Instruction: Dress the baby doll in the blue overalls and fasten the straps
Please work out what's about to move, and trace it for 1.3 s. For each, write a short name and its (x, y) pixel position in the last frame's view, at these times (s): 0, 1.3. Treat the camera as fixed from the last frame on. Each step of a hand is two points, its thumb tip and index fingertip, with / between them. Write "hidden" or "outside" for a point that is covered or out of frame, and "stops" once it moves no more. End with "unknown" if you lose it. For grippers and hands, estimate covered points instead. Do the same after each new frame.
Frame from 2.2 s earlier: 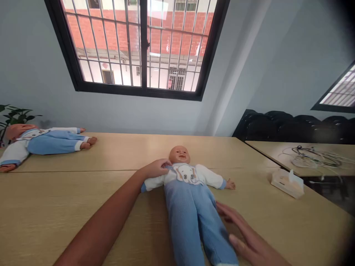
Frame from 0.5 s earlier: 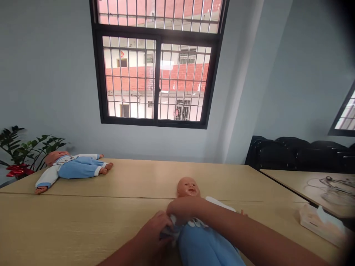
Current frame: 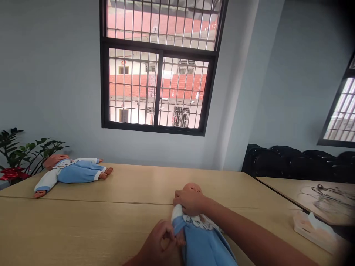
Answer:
baby doll in white top: (201, 236) (200, 245)
blue overalls: (205, 246) (202, 254)
left hand: (173, 241)/(172, 242) (175, 237)/(177, 234)
right hand: (184, 209)/(176, 207) (214, 216)/(211, 217)

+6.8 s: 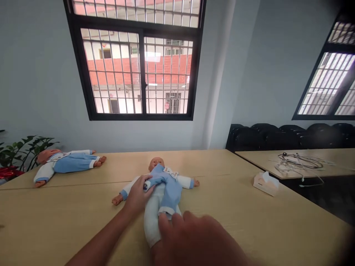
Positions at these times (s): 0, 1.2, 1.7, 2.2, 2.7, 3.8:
blue overalls: (168, 188) (175, 222) (174, 223) (174, 227) (165, 222) (168, 201)
left hand: (153, 185)/(152, 177) (168, 197)/(170, 174) (161, 186)/(162, 185) (156, 192)/(159, 191) (163, 190)/(158, 196) (166, 201)/(169, 197)
right hand: (161, 244)/(160, 232) (168, 184)/(169, 188) (173, 182)/(171, 186) (165, 201)/(167, 199) (166, 207)/(162, 197) (174, 200)/(165, 194)

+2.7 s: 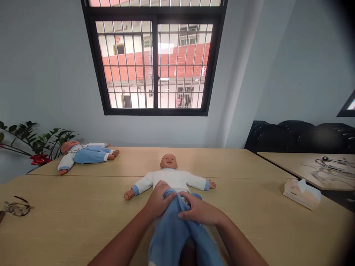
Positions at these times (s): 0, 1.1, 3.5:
blue overalls: (179, 228) (182, 204) hidden
left hand: (176, 191)/(171, 197) (180, 204)/(182, 199) unknown
right hand: (180, 212)/(175, 199) (189, 204)/(179, 196) unknown

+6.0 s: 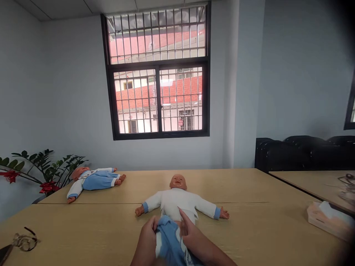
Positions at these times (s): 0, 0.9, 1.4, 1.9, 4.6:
blue overalls: (172, 242) (176, 235) (177, 237) (178, 229) (186, 245)
right hand: (173, 237)/(173, 204) (175, 227)/(175, 212) (175, 223)/(174, 237) (188, 206)/(187, 214) (194, 203)/(188, 203)

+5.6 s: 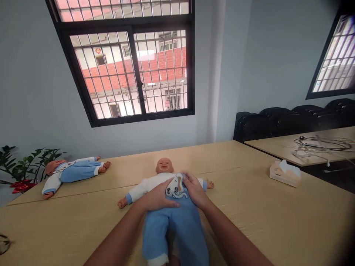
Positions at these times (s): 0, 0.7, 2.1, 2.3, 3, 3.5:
baby doll in white top: (168, 197) (168, 197) (168, 197) (168, 197) (155, 206) (153, 207)
blue overalls: (176, 217) (173, 213) (170, 211) (170, 210) (177, 218) (173, 231)
left hand: (177, 205)/(179, 184) (175, 193)/(176, 188) (172, 201)/(177, 192) (169, 198)/(170, 187) (177, 232)/(182, 235) (184, 242)/(187, 242)
right hand: (181, 174)/(178, 174) (180, 179)/(173, 181) (178, 193)/(175, 192) (195, 202)/(191, 203) (196, 202)/(194, 196) (179, 199)/(191, 184)

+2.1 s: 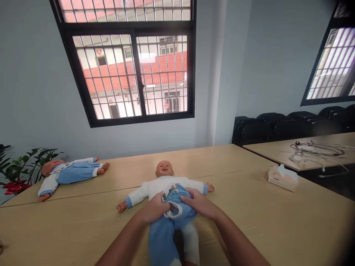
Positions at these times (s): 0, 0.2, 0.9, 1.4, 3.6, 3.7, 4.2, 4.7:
baby doll in white top: (169, 199) (169, 199) (164, 205) (163, 206) (169, 192) (169, 193) (170, 200) (174, 199)
blue overalls: (172, 214) (171, 213) (178, 221) (175, 234) (185, 199) (185, 200) (182, 212) (181, 212)
left hand: (174, 204)/(178, 195) (171, 201)/(172, 190) (179, 235)/(184, 238) (186, 246)/(189, 245) (170, 219)/(169, 207) (172, 219)/(168, 204) (177, 221)/(182, 211) (151, 192)/(156, 200)
right hand: (180, 196)/(176, 195) (197, 205)/(192, 206) (199, 205)/(195, 199) (182, 202)/(193, 187) (192, 176)/(191, 177) (191, 178)/(193, 178) (204, 232)/(199, 209) (227, 231)/(217, 214)

